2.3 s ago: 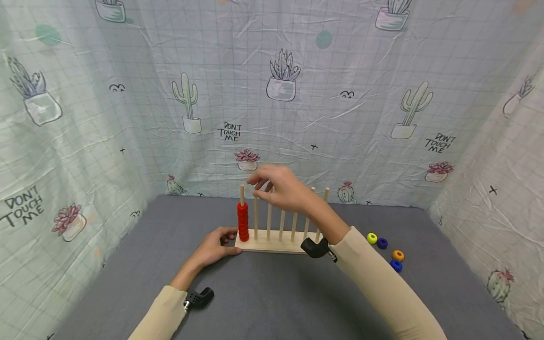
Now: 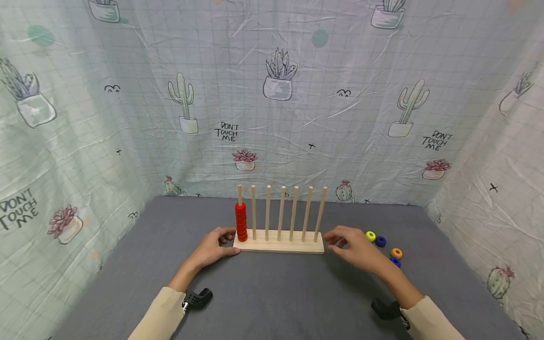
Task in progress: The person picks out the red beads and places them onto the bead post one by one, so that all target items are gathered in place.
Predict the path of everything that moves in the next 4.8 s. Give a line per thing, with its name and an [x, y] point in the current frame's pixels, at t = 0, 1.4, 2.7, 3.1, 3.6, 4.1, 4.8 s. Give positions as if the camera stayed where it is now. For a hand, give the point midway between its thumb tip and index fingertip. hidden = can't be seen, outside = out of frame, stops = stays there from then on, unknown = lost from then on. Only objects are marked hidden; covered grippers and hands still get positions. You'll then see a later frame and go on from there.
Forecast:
red bead: [382, 269] [382, 269] [376, 266] [376, 266] [373, 263] [367, 258] [355, 253]
right hand: [325, 246] [374, 263] [373, 269] [374, 269] [369, 267] [364, 261] [352, 253]

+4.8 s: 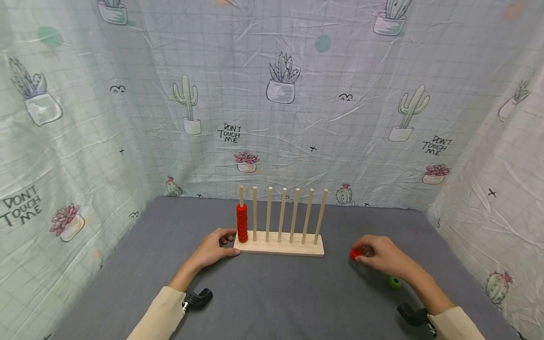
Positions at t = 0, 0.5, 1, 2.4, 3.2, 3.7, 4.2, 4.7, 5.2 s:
red bead: [355, 255] [345, 251] [333, 246] [300, 234] [280, 227] [268, 220] [263, 211] [257, 201] [253, 192]
right hand: [352, 256] [341, 254] [330, 249] [297, 237] [276, 230] [265, 223] [259, 214] [253, 202] [249, 195]

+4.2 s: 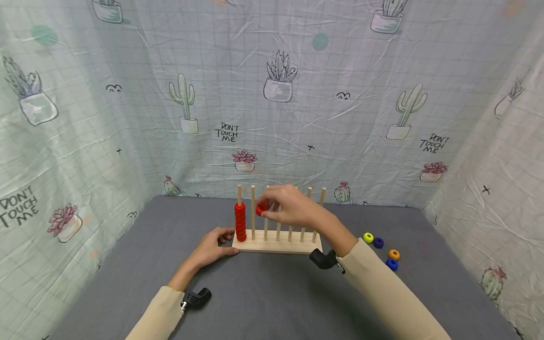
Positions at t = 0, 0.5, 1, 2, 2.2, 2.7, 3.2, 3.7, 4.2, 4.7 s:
red bead: [261, 210] [255, 200] [250, 191] [247, 182] [246, 182] [245, 182] [243, 181] stops
right hand: [257, 213] [251, 201] [247, 194] [243, 185] [242, 185] [242, 184] [238, 183] stops

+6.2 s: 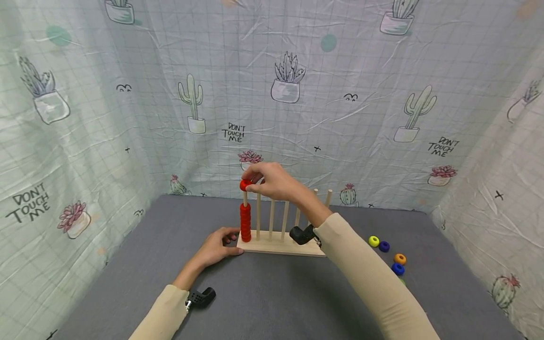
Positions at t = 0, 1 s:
red bead: [245, 185] [245, 201]

